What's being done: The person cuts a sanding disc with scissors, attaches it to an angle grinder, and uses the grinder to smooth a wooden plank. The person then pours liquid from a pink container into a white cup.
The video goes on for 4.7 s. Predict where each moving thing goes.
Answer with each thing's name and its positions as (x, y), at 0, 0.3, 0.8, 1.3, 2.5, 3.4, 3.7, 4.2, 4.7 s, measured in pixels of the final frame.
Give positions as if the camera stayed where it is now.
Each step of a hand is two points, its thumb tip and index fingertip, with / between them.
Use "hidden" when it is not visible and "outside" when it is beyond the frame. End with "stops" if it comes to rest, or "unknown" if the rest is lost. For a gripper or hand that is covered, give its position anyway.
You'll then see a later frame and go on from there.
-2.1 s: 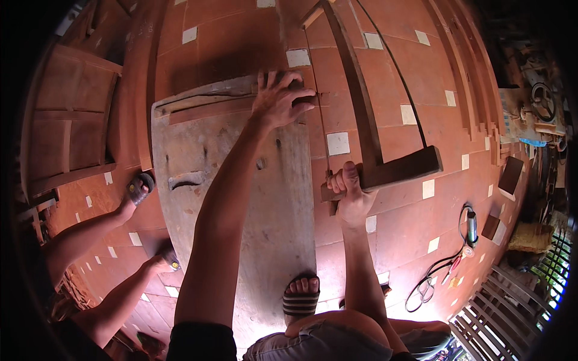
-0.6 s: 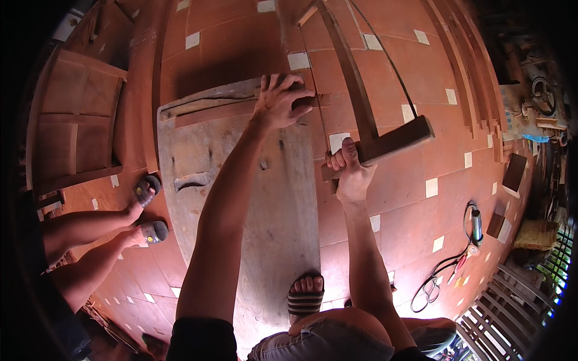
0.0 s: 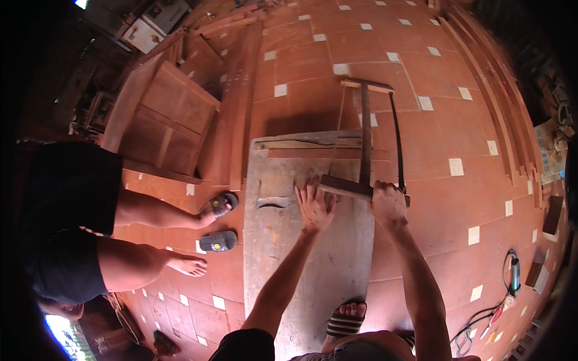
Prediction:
wooden frame saw: (366, 137) (360, 129) (365, 122) stops
red-handled scissors: hidden hidden (488, 319) (488, 319) (488, 319) (488, 319) (486, 319) (480, 325) (479, 337)
left hand: (334, 196)/(326, 180) (318, 240)/(311, 226) (478, 272)/(473, 238) (466, 338)/(460, 327) unknown
right hand: (374, 195)/(380, 190) (358, 182)/(359, 175) (494, 254)/(461, 237) (516, 344)/(512, 340) unknown

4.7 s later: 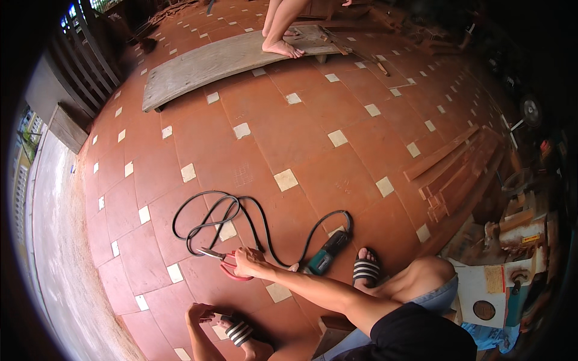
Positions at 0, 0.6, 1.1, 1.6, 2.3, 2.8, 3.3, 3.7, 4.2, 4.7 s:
red-handled scissors: (226, 260) (252, 202) (320, 220) (287, 243) (267, 286) (275, 287) (277, 294) (276, 296) (276, 292) (296, 270)
square piece of sandpaper: (221, 287) (226, 237) (273, 248) (221, 263) (206, 290) (240, 296) (239, 303) (238, 304) (244, 304) (264, 323)
left hand: (210, 304)/(211, 306) (207, 214)/(215, 212) (243, 236)/(258, 227) (212, 247)/(224, 244) (208, 276)/(214, 271) (238, 275)/(240, 277) (242, 282)/(242, 281) (241, 286)/(243, 286) (250, 289)/(249, 290) (236, 297)/(252, 284)
right hand: (240, 265)/(244, 257) (227, 238)/(241, 206) (269, 252)/(291, 234) (260, 275)/(275, 254) (261, 308)/(263, 298) (264, 310)/(261, 295) (265, 317)/(268, 304) (264, 320)/(271, 305) (260, 315)/(266, 300) (273, 309)/(268, 287)

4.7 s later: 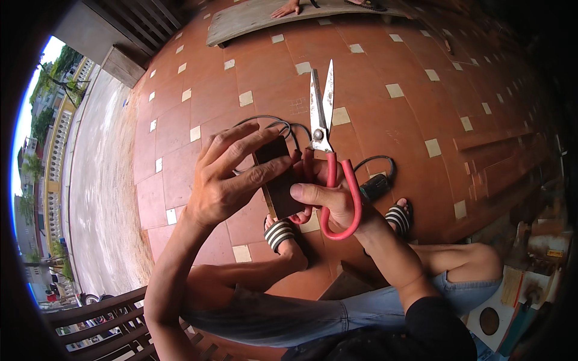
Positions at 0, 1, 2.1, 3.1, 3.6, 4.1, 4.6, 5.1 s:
red-handled scissors: (323, 155) (295, 184) (349, 143) (327, 160) (356, 140) (292, 169) (332, 143) (316, 151)
square piece of sandpaper: (278, 177) (264, 141) (309, 141) (217, 115) (295, 164) (229, 123) (275, 164) (294, 168)
left hand: (261, 172)/(279, 149) (261, 147)/(263, 158) (295, 156)/(284, 162) (221, 122)/(222, 128) (273, 152)/(290, 152) (216, 127)/(223, 130) (272, 159)/(281, 164) (292, 162)/(304, 164)
right hand: (293, 189)/(294, 174) (279, 216)/(284, 193) (307, 160)/(324, 153) (290, 183)/(313, 171) (307, 166)/(329, 155) (286, 186)/(293, 197) (291, 173)/(304, 157) (286, 178)/(295, 162)

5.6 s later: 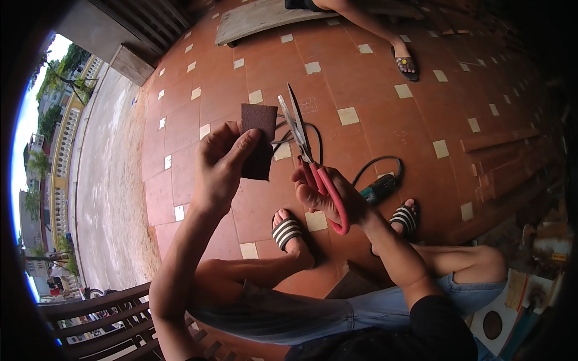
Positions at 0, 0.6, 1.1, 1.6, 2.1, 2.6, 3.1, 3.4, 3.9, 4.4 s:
red-handled scissors: (309, 162) (303, 180) (304, 184) (309, 163) (330, 154) (302, 177) (305, 182) (304, 185) (317, 160) (345, 144)
square piece of sandpaper: (258, 140) (269, 147) (270, 151) (273, 155) (290, 142) (268, 141) (273, 148) (271, 152) (270, 145) (275, 144)
left hand: (255, 133)/(259, 136) (266, 137)/(265, 142) (267, 139)/(266, 145) (256, 157)/(258, 155) (287, 140)/(297, 147) (264, 136)/(274, 145) (272, 140)/(280, 151) (270, 144)/(278, 154) (278, 159)/(252, 149) (259, 126)/(258, 148)
right hand: (297, 193)/(296, 184) (290, 214)/(290, 192) (289, 203)/(300, 198) (305, 178)/(292, 186) (298, 181)/(306, 174) (287, 210)/(292, 185) (291, 203)/(298, 194) (290, 205)/(302, 198) (291, 194)/(303, 174) (319, 170)/(320, 173)

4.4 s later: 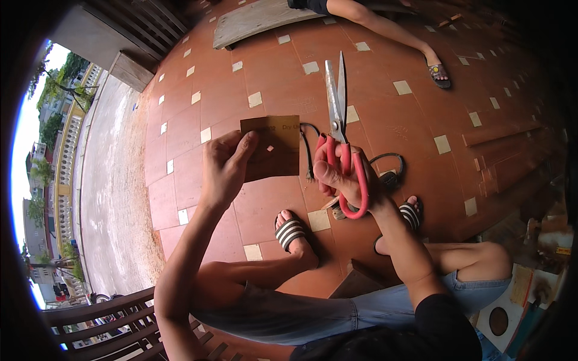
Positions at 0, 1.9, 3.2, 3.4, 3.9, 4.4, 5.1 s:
red-handled scissors: (340, 144) (301, 193) (285, 184) (283, 183) (286, 185) (299, 183) (292, 180)
square piece of sandpaper: (271, 147) (273, 162) (240, 128) (245, 121) (262, 149) (273, 156) (271, 156)
left hand: (254, 130)/(254, 152) (259, 160)/(260, 174) (242, 145)/(242, 137) (251, 148)/(252, 138) (250, 141)/(255, 151) (265, 149)/(262, 166) (261, 148)/(261, 161)
right hand: (315, 172)/(317, 174) (277, 207)/(289, 204) (321, 157)/(282, 229) (300, 172)/(295, 218) (273, 200)/(279, 206) (277, 197)/(285, 199) (273, 193)/(283, 205)

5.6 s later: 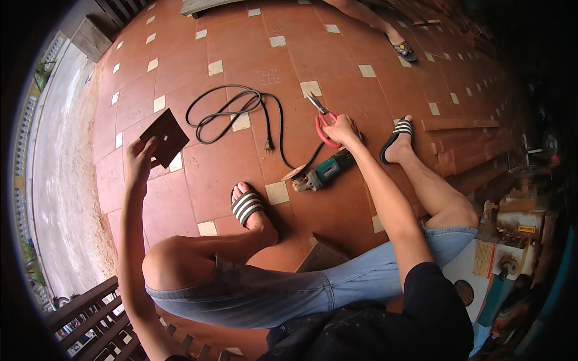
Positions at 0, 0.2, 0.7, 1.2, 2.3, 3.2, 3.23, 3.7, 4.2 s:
red-handled scissors: (323, 118) (355, 129) (373, 162) stops
square piece of sandpaper: (164, 138) (197, 185) (210, 178) stops
teal angle grinder: (325, 171) (325, 171) (319, 174) (285, 137) (284, 164) (279, 177) (277, 178) (272, 170) (269, 165)
small metal lock nut: hidden hidden (280, 112) (280, 112) (280, 112) (264, 126) (264, 126) (256, 134) (295, 133)
left hand: (155, 137)/(160, 138) (190, 183)/(192, 185) (211, 182)/(197, 173) (263, 159)/(250, 148) (287, 148)/(267, 140) (275, 160)/(260, 149) (272, 160)/(257, 148) (274, 159)/(256, 147) (278, 155)/(248, 131)
right hand: (321, 128)/(332, 127) (353, 136)/(360, 132) (332, 183)/(320, 168) (283, 151)/(298, 138) (283, 117)/(289, 135) (262, 143)/(265, 134) (256, 142)/(259, 135) (266, 146)/(266, 138) (299, 139)/(302, 132)

